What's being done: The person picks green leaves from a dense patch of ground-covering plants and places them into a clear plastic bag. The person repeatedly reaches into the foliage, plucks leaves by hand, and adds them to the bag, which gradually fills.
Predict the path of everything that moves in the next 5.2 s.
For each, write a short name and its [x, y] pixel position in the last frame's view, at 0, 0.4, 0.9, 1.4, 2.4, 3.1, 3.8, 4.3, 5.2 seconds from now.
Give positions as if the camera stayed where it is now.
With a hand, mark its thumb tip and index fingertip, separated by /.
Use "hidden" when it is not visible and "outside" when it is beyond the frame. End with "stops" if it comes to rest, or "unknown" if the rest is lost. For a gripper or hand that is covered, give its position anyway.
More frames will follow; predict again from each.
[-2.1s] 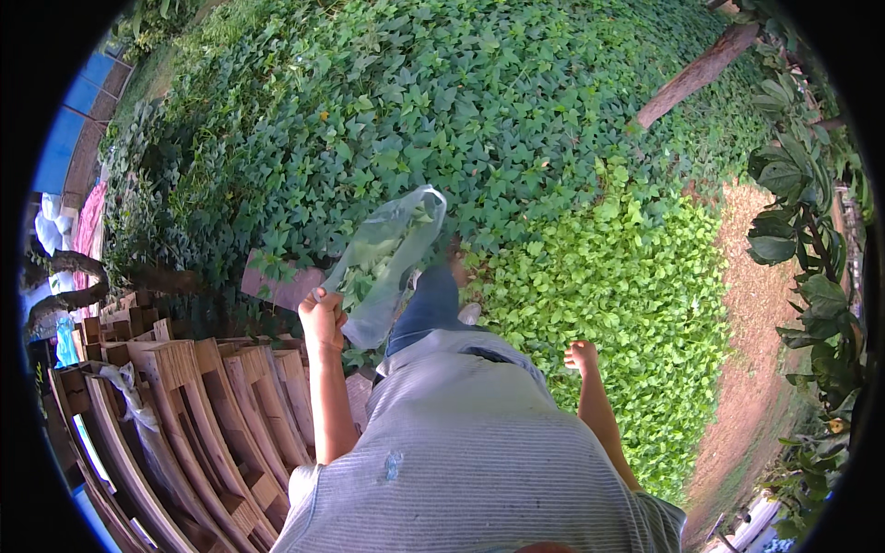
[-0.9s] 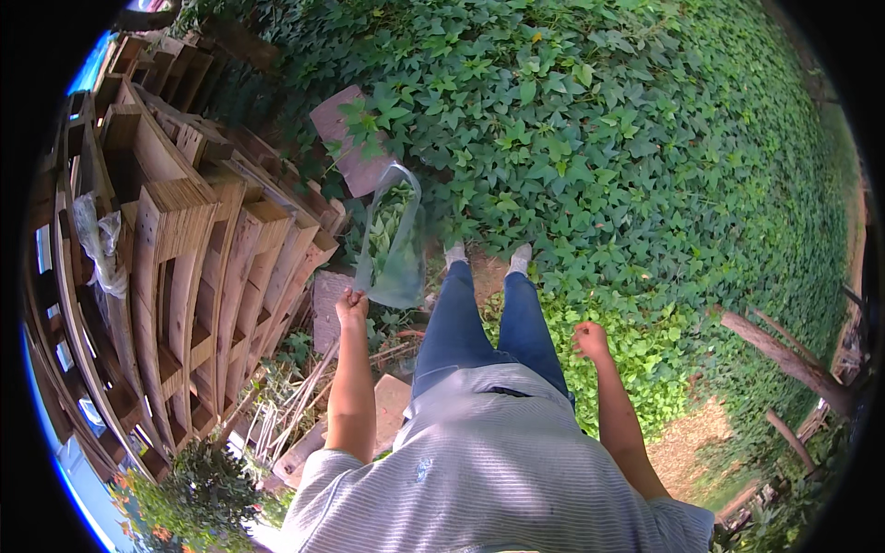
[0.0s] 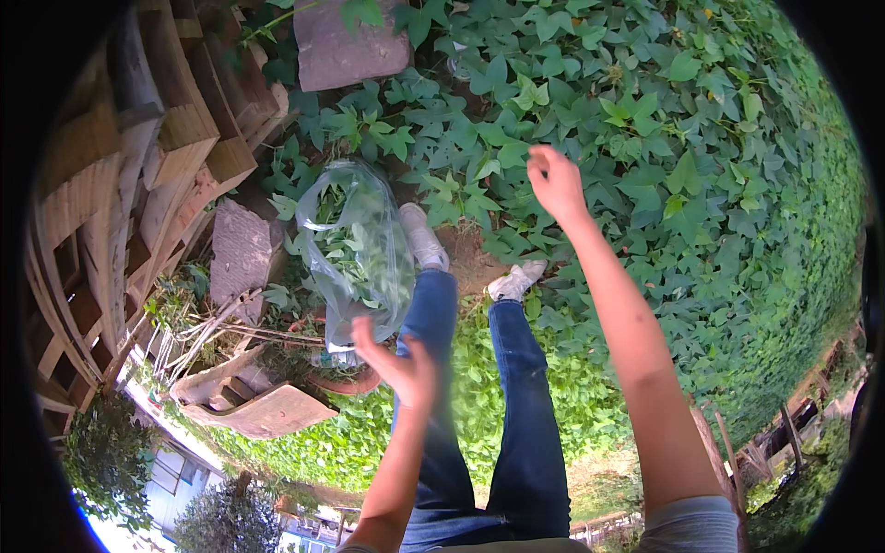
bunch of picked green leaves: hidden hidden [502, 171] [500, 180] [518, 192] [476, 210] [459, 212] [428, 206] [383, 141]
left hand: [409, 337]/[379, 319] [532, 341]/[536, 327] [531, 330]/[532, 319] [531, 335]/[532, 325] [531, 343]/[533, 334] [533, 343]/[534, 336] [540, 344]/[541, 334] [528, 349]/[529, 339] [537, 321]/[550, 319]
right hand: [530, 167]/[533, 155] [497, 141]/[499, 149] [490, 144]/[486, 150] [486, 162]/[482, 158] [486, 179]/[475, 167] [456, 190]/[464, 198] [464, 193]/[458, 197] [441, 220]/[430, 210] [380, 140]/[386, 139]

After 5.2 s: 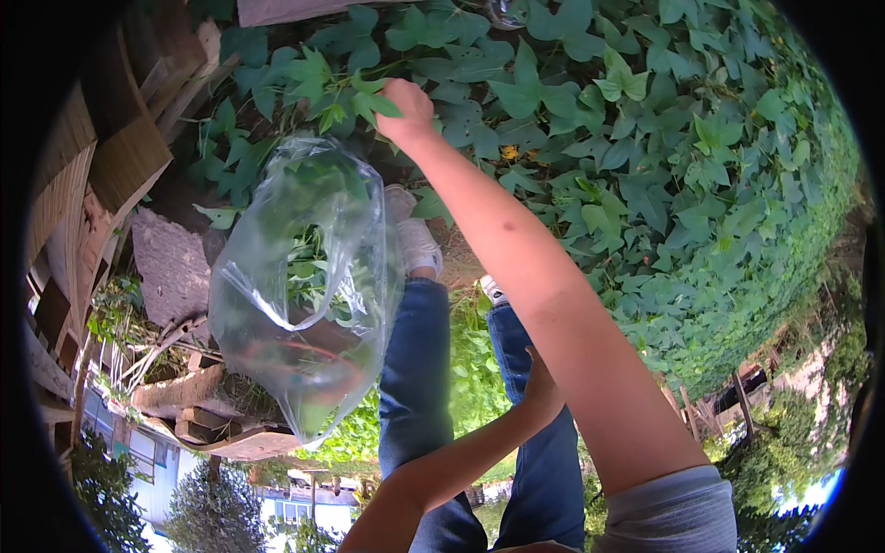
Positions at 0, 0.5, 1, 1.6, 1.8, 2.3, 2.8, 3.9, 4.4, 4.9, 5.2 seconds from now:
bunch of picked green leaves: [373, 102] [498, 231] [588, 216] [574, 222] [579, 223] [554, 210] [579, 264] [660, 221] [656, 231] [642, 230] [639, 236]
left hand: [568, 358]/[576, 349] [544, 374]/[543, 361] [531, 376]/[533, 363] [518, 379]/[526, 361] [518, 378]/[524, 363] [521, 376]/[525, 367] [516, 372]/[521, 366] [511, 372]/[514, 366] stops
right hand: [371, 102]/[378, 98] [475, 220]/[466, 192] [589, 189]/[591, 191] [574, 194]/[570, 192] [580, 192]/[573, 187] [563, 179]/[554, 180] [582, 239]/[586, 220] [687, 203]/[676, 195] [682, 216]/[672, 208] [655, 205]/[656, 205] [660, 216]/[655, 217]

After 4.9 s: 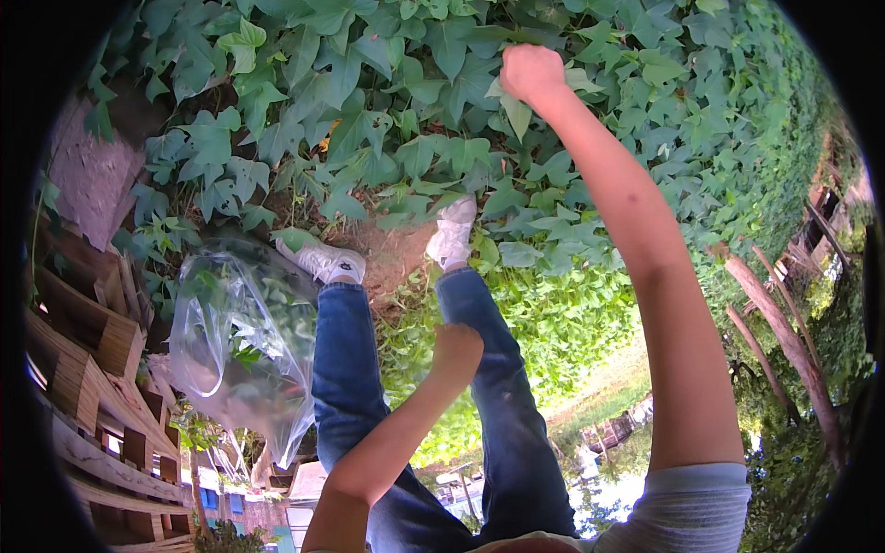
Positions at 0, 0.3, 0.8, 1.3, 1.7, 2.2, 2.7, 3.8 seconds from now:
bunch of picked green leaves: [520, 102] [520, 112] [499, 189] [432, 185] [438, 218] [457, 300] [430, 310] [528, 235]
left hand: [464, 345]/[464, 339] [467, 348]/[467, 342] [471, 356]/[468, 351] [481, 349]/[476, 333] [485, 346]/[482, 333] [426, 256]/[427, 272] [416, 245]/[411, 246] [537, 232]/[536, 224]
right hand: [508, 65]/[517, 63] [523, 72]/[526, 77] [498, 161]/[467, 152] [414, 165]/[424, 152] [420, 187]/[414, 190] [454, 258]/[444, 261] [415, 282]/[421, 287] [530, 198]/[519, 201]

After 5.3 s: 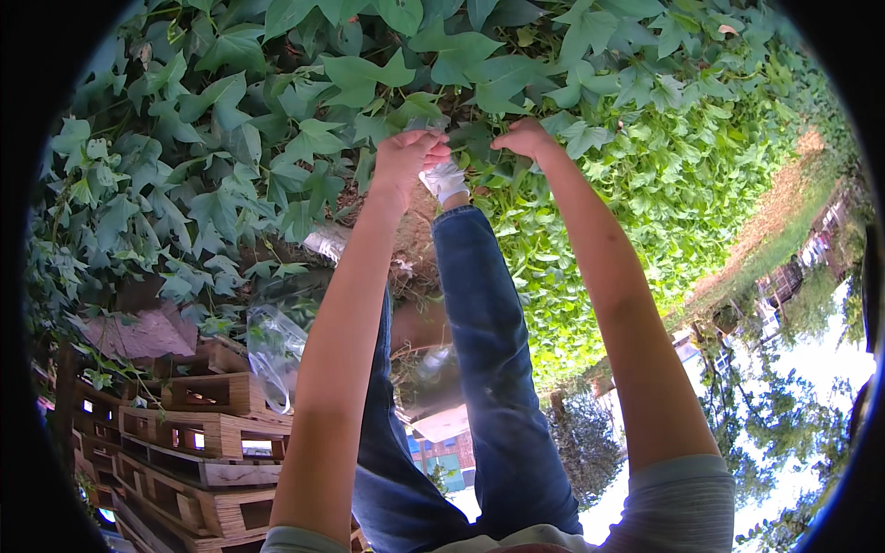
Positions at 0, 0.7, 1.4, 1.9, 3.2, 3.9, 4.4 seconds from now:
bunch of picked green leaves: [503, 163] [514, 196] [499, 223] [516, 236] [593, 204] [585, 154] [605, 161]
left hand: [440, 132]/[443, 138] [494, 144]/[488, 154] [500, 143]/[495, 149] [492, 165]/[481, 175] [446, 156]/[436, 172] stops
right hand: [494, 144]/[511, 135] [501, 161]/[495, 162] [484, 184]/[474, 178] [488, 195]/[500, 203] [585, 177]/[583, 173] [586, 104]/[571, 108] [589, 126]/[582, 116]

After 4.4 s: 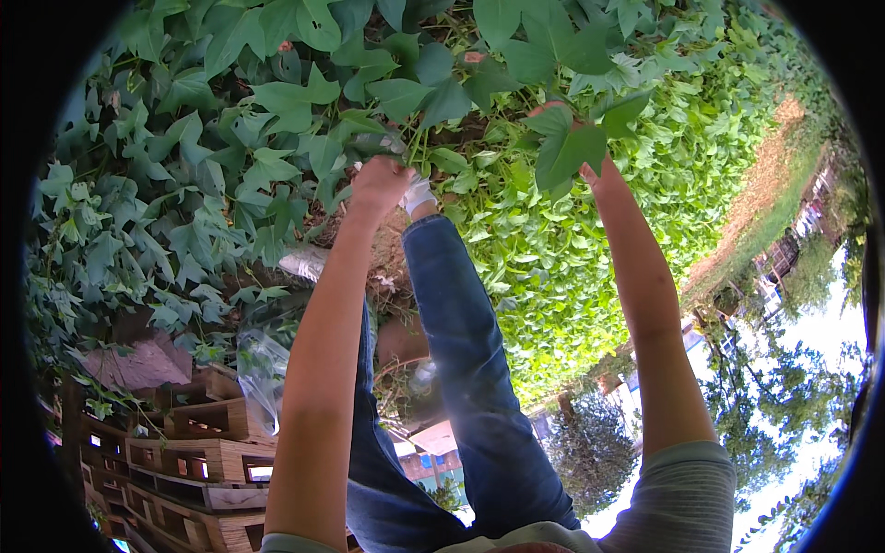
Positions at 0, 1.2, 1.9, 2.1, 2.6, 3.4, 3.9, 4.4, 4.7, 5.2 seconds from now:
bunch of picked green leaves: [570, 152] [569, 148] [502, 30] [413, 179] [368, 327] [406, 7] outside [466, 57] [479, 55] [338, 2]
left hand: [411, 172]/[402, 182] [406, 172]/[396, 175] [423, 295]/[417, 286] [334, 248]/[351, 248] [290, 275]/[313, 309] [364, 301]/[361, 273] [362, 300]/[360, 273] [371, 296]/[365, 272] [372, 295]/[365, 270] [366, 299]/[365, 272]
right hand: [549, 118]/[541, 110] [560, 144]/[564, 145] outside [359, 164]/[351, 162] [306, 297]/[329, 296] outside outside [443, 42]/[436, 31] [430, 1]/outside outside

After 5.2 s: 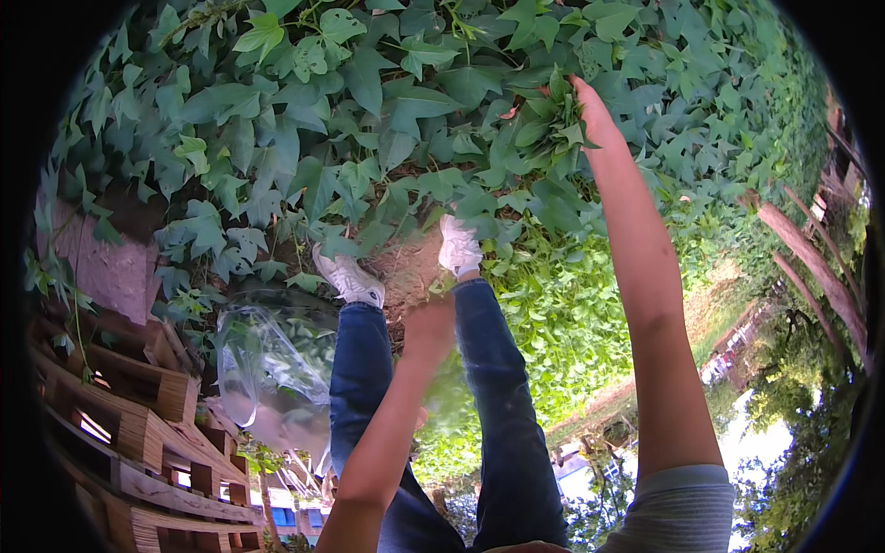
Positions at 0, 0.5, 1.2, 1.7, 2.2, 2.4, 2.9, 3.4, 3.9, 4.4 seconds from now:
bunch of picked green leaves: [556, 122] [587, 144] [597, 82] [543, 51] [514, 159] [453, 40] [360, 51] [388, 67] [383, 71] [264, 140]
right hand: [565, 73]/[542, 80] [596, 109]/[585, 108] [592, 26]/[589, 14] [509, 21]/[518, 16] [497, 127]/[481, 106] outside [308, 18]/[321, 31] [358, 37]/[357, 54] [350, 6]/outside [231, 144]/[225, 130]

